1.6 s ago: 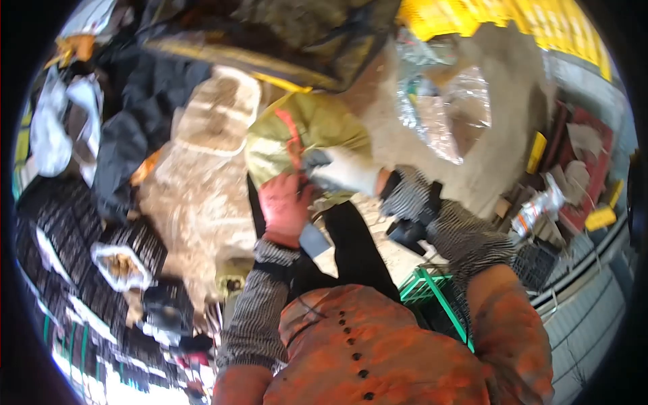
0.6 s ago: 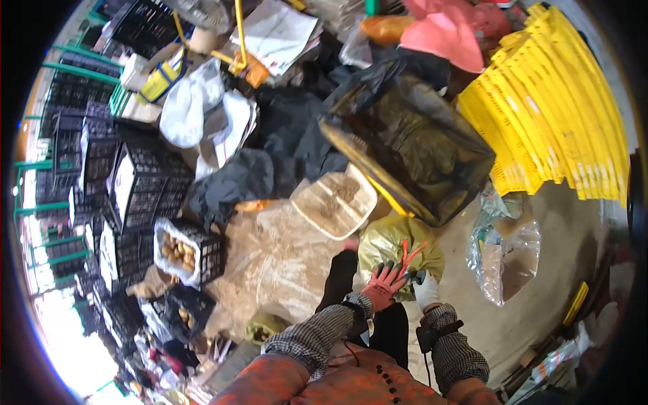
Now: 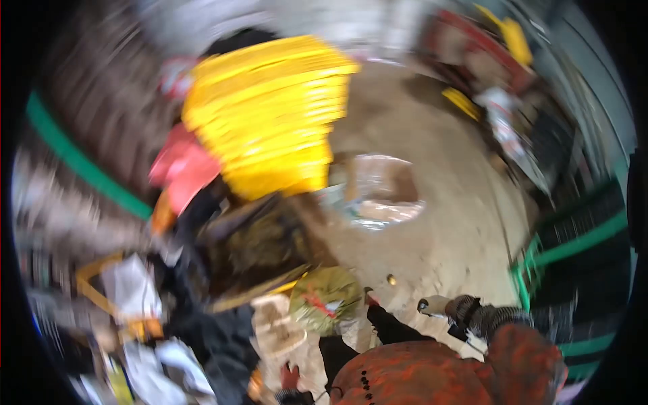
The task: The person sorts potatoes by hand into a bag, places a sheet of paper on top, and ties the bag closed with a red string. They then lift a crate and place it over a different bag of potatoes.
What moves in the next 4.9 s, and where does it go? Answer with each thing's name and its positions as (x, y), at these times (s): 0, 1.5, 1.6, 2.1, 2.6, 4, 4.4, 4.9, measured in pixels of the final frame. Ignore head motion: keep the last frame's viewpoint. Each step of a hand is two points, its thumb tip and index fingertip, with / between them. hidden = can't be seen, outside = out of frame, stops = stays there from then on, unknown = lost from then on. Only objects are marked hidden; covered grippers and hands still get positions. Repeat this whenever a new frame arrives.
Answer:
empty green woven sack: hidden (531, 155) (531, 155) (531, 155) (531, 155) (531, 155) (530, 154) (544, 134)
left hand: (299, 367)/(288, 360) (425, 201)/(422, 199) (433, 189)/(432, 187) (489, 168)/(484, 168) (460, 152)/(457, 152) (538, 115)/(540, 109) (542, 115)/(544, 109) (545, 114)/(550, 110)
right hand: (420, 312)/(421, 310) (482, 292)/(479, 297) (493, 278)/(490, 282) (501, 254)/(499, 258) (533, 181)/(532, 182) (526, 144)/(527, 147) (528, 149)/(527, 151) (544, 133)/(542, 133)

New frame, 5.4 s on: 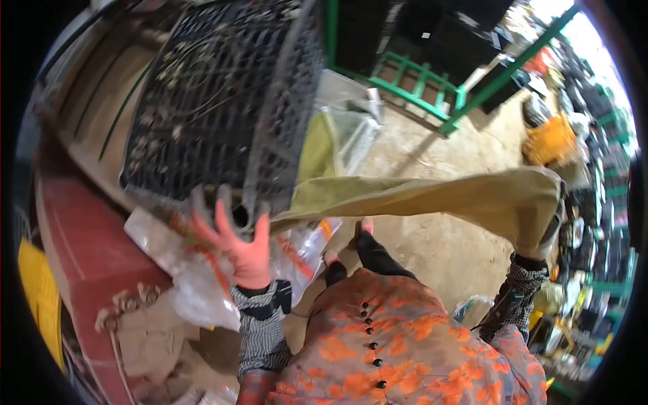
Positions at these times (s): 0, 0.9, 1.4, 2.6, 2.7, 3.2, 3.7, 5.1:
black plastic crate: (225, 111) (280, 83) (280, 83) hidden hidden hidden hidden hidden
empty green woven sack: (435, 197) (515, 276) (562, 244) (577, 242) (578, 243) (578, 243) (589, 230) (597, 225)
left hand: (257, 215)/(219, 195) (483, 247)/(480, 245) (570, 235)/(568, 243) (579, 223)/(578, 224) (581, 223)/(580, 223) (586, 225)/(585, 229) (597, 213)/(600, 211) (600, 217)/(600, 219)
right hand: (547, 203)/(542, 187) (561, 295)/(567, 294) (551, 292)/(557, 280) (578, 258)/(577, 257) (580, 259)/(579, 258) (574, 260)/(573, 258) (591, 247)/(591, 245) (591, 242)/(596, 244)

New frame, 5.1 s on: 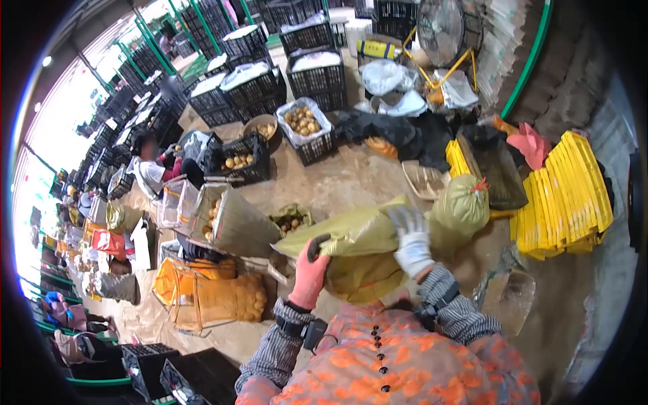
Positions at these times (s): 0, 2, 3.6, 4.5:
empty green woven sack: (354, 248) (395, 260) (424, 228) (395, 215)
left hand: (327, 255)/(327, 238) (312, 288)/(317, 275) (374, 226)/(376, 216) (307, 209)/(327, 213)
right hand: (403, 244)/(399, 213) (464, 218)/(467, 194) (475, 225)/(474, 209) (471, 189)/(468, 177)

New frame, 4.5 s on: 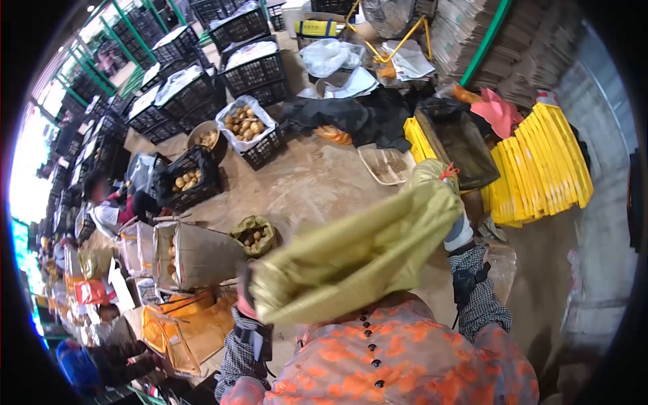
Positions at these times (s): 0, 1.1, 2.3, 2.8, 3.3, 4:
empty green woven sack: (354, 255) (265, 171) (231, 121) (238, 112) (238, 115) (260, 111)
left hand: (255, 267)/(279, 263) (237, 210)/(210, 185) (176, 135)/(187, 129) (196, 137)/(192, 132) (200, 137)/(205, 127) (216, 175)/(218, 168)
right hand: (442, 204)/(438, 187) (293, 126)/(289, 120) (293, 117)/(291, 123) (288, 65)/(275, 79) (290, 90)/(291, 74) (307, 51)/(287, 59)

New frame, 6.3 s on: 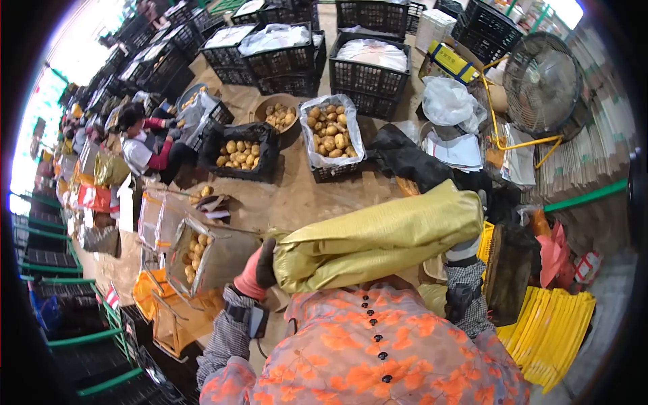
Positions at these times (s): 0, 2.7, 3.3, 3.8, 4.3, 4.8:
empty green woven sack: (377, 241) (288, 181) (283, 199) (245, 190) (249, 203) (249, 203)
left hand: (272, 240)/(291, 238) (220, 190)/(214, 194) (240, 219)/(239, 218) (224, 205)/(225, 212) (287, 216)/(284, 218) (304, 186)/(305, 188)
right hand: (485, 198)/(464, 191) (268, 145)/(263, 139) (276, 161)/(272, 163) (305, 163)/(306, 163) (327, 180)/(328, 184) (409, 176)/(408, 180)

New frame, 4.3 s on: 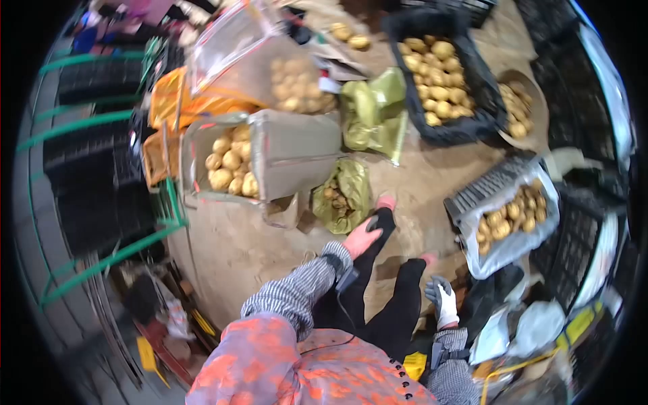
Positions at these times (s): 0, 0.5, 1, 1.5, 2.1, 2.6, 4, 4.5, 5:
white printed paper sheet: (491, 336) (491, 336) (491, 336) (491, 336) (491, 336) (492, 325) (499, 342) (491, 342) (463, 362)
left hand: (377, 229)/(375, 217) (417, 280)/(418, 270) (462, 291)/(461, 278) (468, 340)/(468, 332) (479, 328)/(473, 324) (481, 320)/(475, 319) (500, 357)/(500, 353) (498, 344)/(498, 341) (480, 350)/(488, 350)
right hand: (437, 282)/(434, 277) (445, 358)/(442, 355) (370, 370)/(365, 366) (431, 368)/(428, 365) (498, 310)/(499, 309) (497, 300)/(496, 300) (484, 372)/(486, 369) (482, 367)/(483, 360) (457, 359)/(456, 354)

